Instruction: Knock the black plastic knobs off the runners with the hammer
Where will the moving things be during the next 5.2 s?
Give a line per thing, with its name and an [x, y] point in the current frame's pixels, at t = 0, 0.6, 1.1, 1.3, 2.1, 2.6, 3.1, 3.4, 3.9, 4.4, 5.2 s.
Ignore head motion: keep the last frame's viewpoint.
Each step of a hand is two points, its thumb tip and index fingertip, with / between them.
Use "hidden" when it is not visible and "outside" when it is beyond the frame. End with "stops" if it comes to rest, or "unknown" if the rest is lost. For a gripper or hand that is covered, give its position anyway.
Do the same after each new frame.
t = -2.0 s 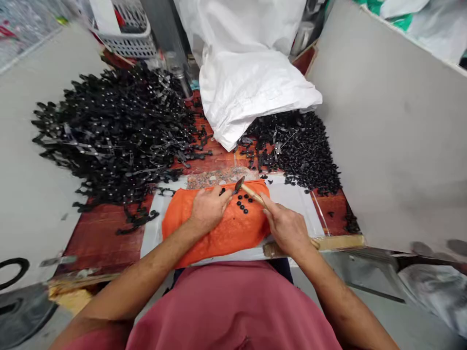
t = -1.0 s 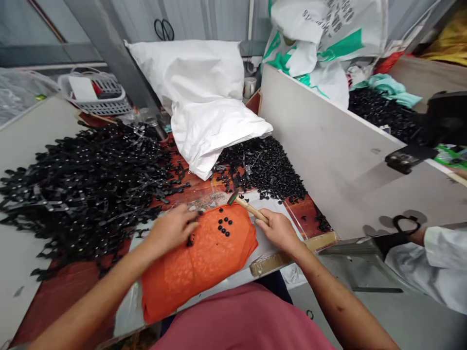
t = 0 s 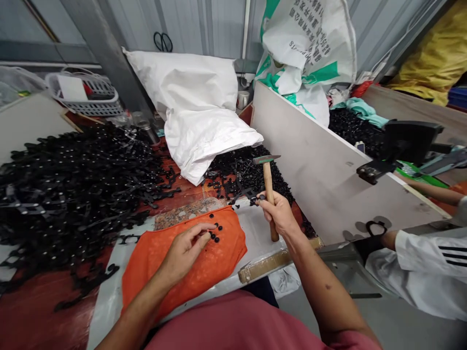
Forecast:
wooden-handled hammer: [269, 187] [248, 223] [249, 232] [249, 233] [249, 235] [234, 214] [233, 211] [228, 217] [234, 219] [224, 235] [236, 221]
black plastic runner: [257, 200] [179, 222] [199, 222] [200, 223] [200, 223] [201, 223] [200, 224] [202, 223] [198, 223] [180, 232] [192, 226]
left hand: [213, 236]/[218, 233] [186, 221]/[183, 235] [205, 218]/[199, 230] [206, 219]/[202, 228] [207, 219]/[201, 229] [207, 220]/[204, 229] [207, 220]/[204, 229] [206, 220]/[206, 221] [200, 226]/[200, 229] [187, 235]/[184, 242] [198, 230]/[197, 238]
right hand: [261, 203]/[262, 201] [247, 243]/[244, 235] [257, 246]/[252, 245] [257, 246]/[253, 244] [257, 246]/[252, 244] [245, 229]/[239, 213] [244, 226]/[237, 210] [241, 229]/[234, 215] [246, 231]/[238, 216] [237, 246]/[228, 232] [247, 232]/[239, 220]

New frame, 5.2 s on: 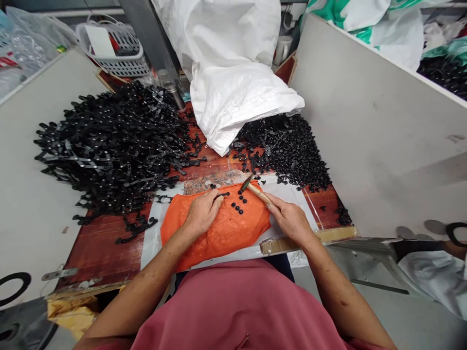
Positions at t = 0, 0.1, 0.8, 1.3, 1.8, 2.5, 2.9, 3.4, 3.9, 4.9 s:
wooden-handled hammer: [262, 196] [263, 197] [259, 199] [259, 200] [259, 200] [258, 200] [266, 193] [256, 200] [257, 196] [266, 207]
black plastic runner: [218, 194] [221, 190] [227, 190] [228, 190] [228, 192] [227, 193] [228, 193] [228, 193] [216, 204] [215, 215]
left hand: [224, 200]/[223, 206] [226, 197]/[224, 204] [233, 196]/[230, 202] [234, 195]/[230, 202] [235, 197]/[232, 202] [235, 197]/[234, 201] [236, 197]/[235, 200] [233, 196]/[234, 196] [220, 204]/[225, 210] [221, 203]/[223, 203]
right hand: [273, 208]/[266, 195] [274, 209]/[268, 196] [269, 210]/[262, 197] [269, 211]/[262, 197] [270, 211]/[263, 198] [273, 215]/[266, 198] [275, 211]/[268, 192] [270, 213]/[262, 197] [271, 209]/[262, 194] [277, 222]/[271, 209]

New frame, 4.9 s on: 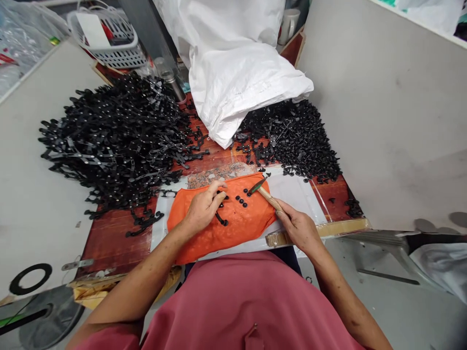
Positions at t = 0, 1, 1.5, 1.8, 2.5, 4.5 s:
wooden-handled hammer: [271, 200] [272, 202] [272, 202] [272, 202] [265, 200] [281, 207]
black plastic runner: [220, 209] [232, 206] [231, 206] [231, 206] [231, 207] hidden
left hand: [226, 197]/[228, 197] [235, 192]/[232, 193] [235, 191]/[233, 193] [235, 192]/[233, 191] [236, 192]/[234, 190] [140, 102]/[140, 97]
right hand: [283, 215]/[276, 202] [282, 215]/[276, 202] [282, 215]/[277, 202] [282, 215]/[277, 202] [280, 215]/[271, 198] [293, 222]/[286, 206]

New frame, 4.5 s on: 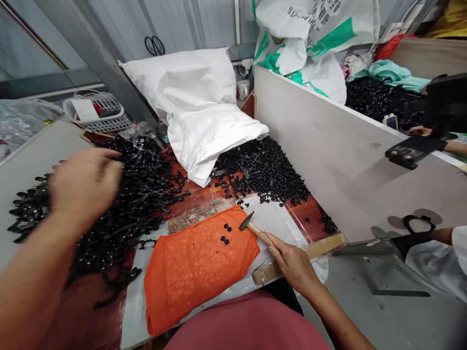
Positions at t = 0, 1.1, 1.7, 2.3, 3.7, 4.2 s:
black plastic runner: hidden [220, 195] [224, 200] [224, 201] [216, 246] [215, 246]
left hand: [118, 168]/[119, 162] [219, 192]/[225, 193] [226, 202]/[229, 204] [226, 199]/[232, 197] [219, 245]/[216, 257] [218, 244]/[215, 257]

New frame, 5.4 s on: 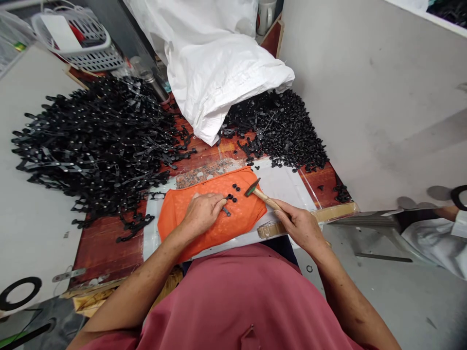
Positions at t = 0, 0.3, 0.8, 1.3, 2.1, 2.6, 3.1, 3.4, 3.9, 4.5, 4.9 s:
wooden-handled hammer: [269, 201] [257, 197] [252, 197] [261, 197] [264, 216] [266, 217] [269, 215] [264, 215] [263, 212] [268, 213] [267, 213]
black plastic runner: [225, 205] [225, 206] [225, 206] [220, 199] [225, 204] [229, 206] [229, 207] [229, 206] [221, 215] [218, 199] [215, 189]
left hand: [228, 204]/[224, 214] [228, 203]/[226, 211] [229, 204]/[226, 213] [224, 213]/[235, 206] [230, 211]/[228, 218] [234, 215]/[230, 219] [236, 215]/[232, 218] [235, 215]/[233, 216] [215, 206]/[230, 199] [212, 200]/[212, 207] [219, 188]/[221, 176]
right hand: [281, 214]/[274, 202] [273, 214]/[265, 195] [268, 215]/[260, 198] [274, 212]/[267, 195] [278, 232]/[270, 215] [279, 233]/[271, 217] [284, 232]/[276, 214] [282, 232]/[274, 214] [279, 229]/[271, 211] stops

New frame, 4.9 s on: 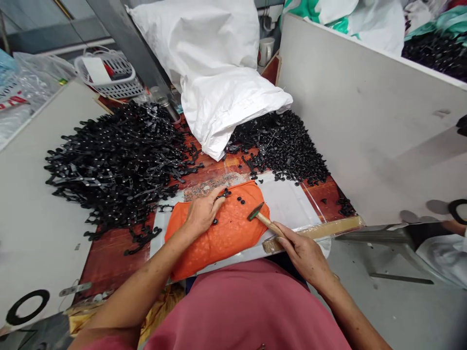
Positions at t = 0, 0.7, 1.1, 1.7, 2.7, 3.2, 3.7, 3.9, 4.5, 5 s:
wooden-handled hammer: [271, 227] [272, 227] [272, 227] [274, 222] [261, 203] [267, 202] [281, 212] stops
black plastic runner: [220, 202] [229, 207] [233, 207] [233, 209] [233, 208] [229, 207] hidden hidden hidden hidden
black plastic runner: hidden hidden hidden hidden hidden hidden hidden hidden [255, 153] [225, 213]
left hand: [225, 201]/[226, 190] [231, 192]/[231, 198] [234, 192]/[234, 196] [235, 193]/[233, 195] [235, 193]/[233, 195] [229, 192]/[227, 196] unknown
right hand: [285, 241]/[277, 225] [284, 240]/[277, 226] [283, 241]/[277, 226] [286, 236]/[279, 220] [276, 217]/[269, 199] [280, 218]/[271, 202] [293, 226]/[286, 211] stops

